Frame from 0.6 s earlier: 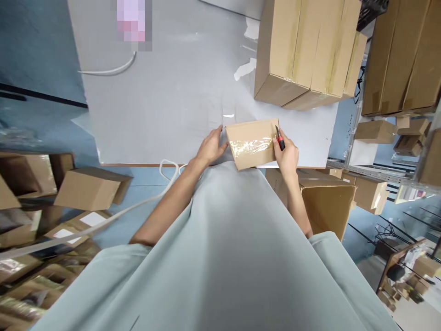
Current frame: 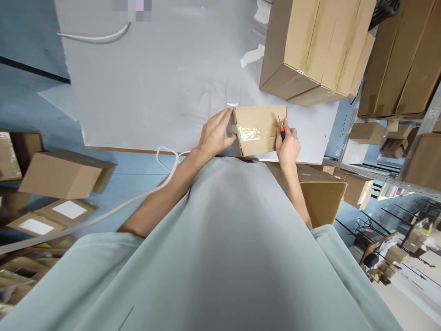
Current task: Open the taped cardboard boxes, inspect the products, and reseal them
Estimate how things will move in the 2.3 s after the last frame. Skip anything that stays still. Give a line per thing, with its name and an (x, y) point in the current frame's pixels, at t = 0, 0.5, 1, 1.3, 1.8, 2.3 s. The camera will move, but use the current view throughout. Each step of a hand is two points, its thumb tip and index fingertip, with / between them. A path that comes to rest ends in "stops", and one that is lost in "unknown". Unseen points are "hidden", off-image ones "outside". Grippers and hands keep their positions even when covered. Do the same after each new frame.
red and black utility knife: (282, 131) (286, 132) (245, 144) (243, 143) (239, 142) (238, 142)
left hand: (238, 134)/(237, 109) (232, 128)/(235, 102) (239, 119)/(242, 110) (241, 119)/(243, 111) (242, 120)/(243, 112) (237, 118)/(240, 111)
right hand: (279, 130)/(284, 120) (284, 131)/(288, 121) (242, 147)/(239, 147) stops

